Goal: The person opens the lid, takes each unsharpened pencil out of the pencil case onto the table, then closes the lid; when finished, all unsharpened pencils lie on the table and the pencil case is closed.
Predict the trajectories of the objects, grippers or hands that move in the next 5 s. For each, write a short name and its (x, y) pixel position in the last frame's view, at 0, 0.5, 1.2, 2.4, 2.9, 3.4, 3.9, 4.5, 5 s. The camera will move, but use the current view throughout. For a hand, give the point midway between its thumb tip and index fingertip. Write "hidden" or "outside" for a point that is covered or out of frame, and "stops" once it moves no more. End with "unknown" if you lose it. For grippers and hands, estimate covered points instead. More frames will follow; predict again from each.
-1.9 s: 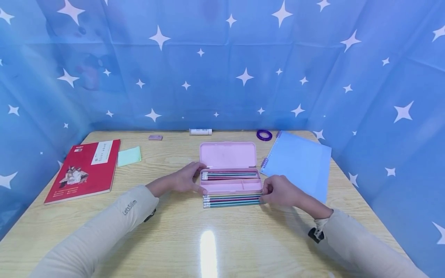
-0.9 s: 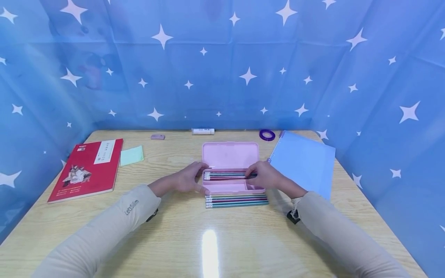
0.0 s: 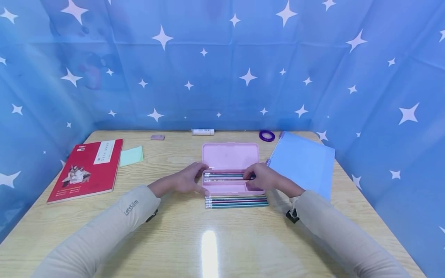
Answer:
yellow striped pencil: (232, 181) (232, 180) (232, 180) (235, 200) (237, 208) stops
right hand: (250, 183) (251, 183) (251, 183) (261, 202) (263, 209) (263, 211) (272, 210) (272, 207) (269, 202)

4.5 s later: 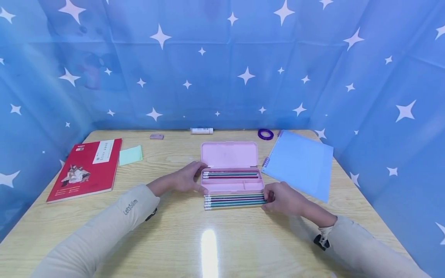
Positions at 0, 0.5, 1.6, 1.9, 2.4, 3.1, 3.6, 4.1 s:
red striped pencil: (231, 177) (231, 177) (231, 177) (231, 179) (231, 177) (234, 185) (234, 201) (235, 212)
right hand: (271, 205) (268, 200) (253, 178) (252, 178) (252, 177) (260, 183) (261, 200) (262, 207)

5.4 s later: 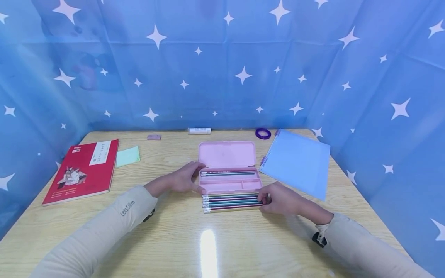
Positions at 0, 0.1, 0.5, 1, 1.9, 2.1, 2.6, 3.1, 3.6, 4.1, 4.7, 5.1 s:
red striped pencil: (228, 175) (228, 175) (228, 175) (228, 175) (230, 179) (230, 179) (234, 180) (235, 199) (235, 211) stops
right hand: (266, 207) (265, 206) (256, 186) (256, 181) (257, 180) (258, 179) (262, 181) (268, 196) (269, 209) (272, 210) (270, 203) (258, 181)

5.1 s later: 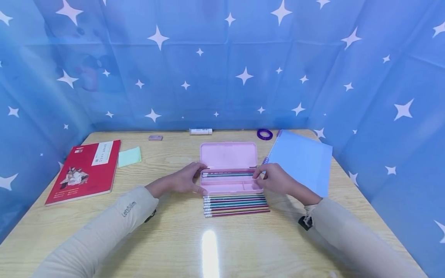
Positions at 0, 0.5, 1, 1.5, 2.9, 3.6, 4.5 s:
teal striped pencil: (229, 175) (230, 176) (231, 177) (233, 176) (238, 215) stops
right hand: (259, 182) (252, 177) (251, 178) (255, 179) (264, 213) (265, 215) (270, 213)

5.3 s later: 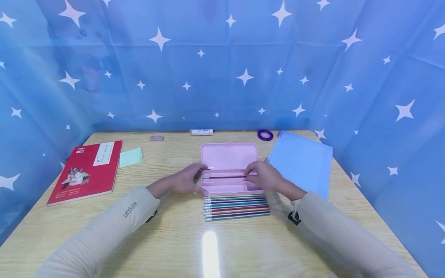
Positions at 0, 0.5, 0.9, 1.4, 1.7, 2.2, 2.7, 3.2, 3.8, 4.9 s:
red striped pencil: (231, 177) (231, 177) (232, 178) (235, 180) (235, 195) (236, 219) stops
right hand: (251, 178) (250, 178) (250, 178) (258, 182) (261, 195) (262, 215) (261, 218) (261, 218) (262, 186) (262, 176)

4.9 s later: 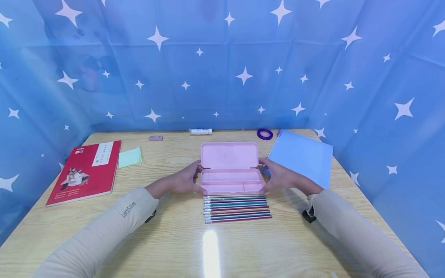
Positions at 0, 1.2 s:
pink pencil case: (232, 169) (232, 179)

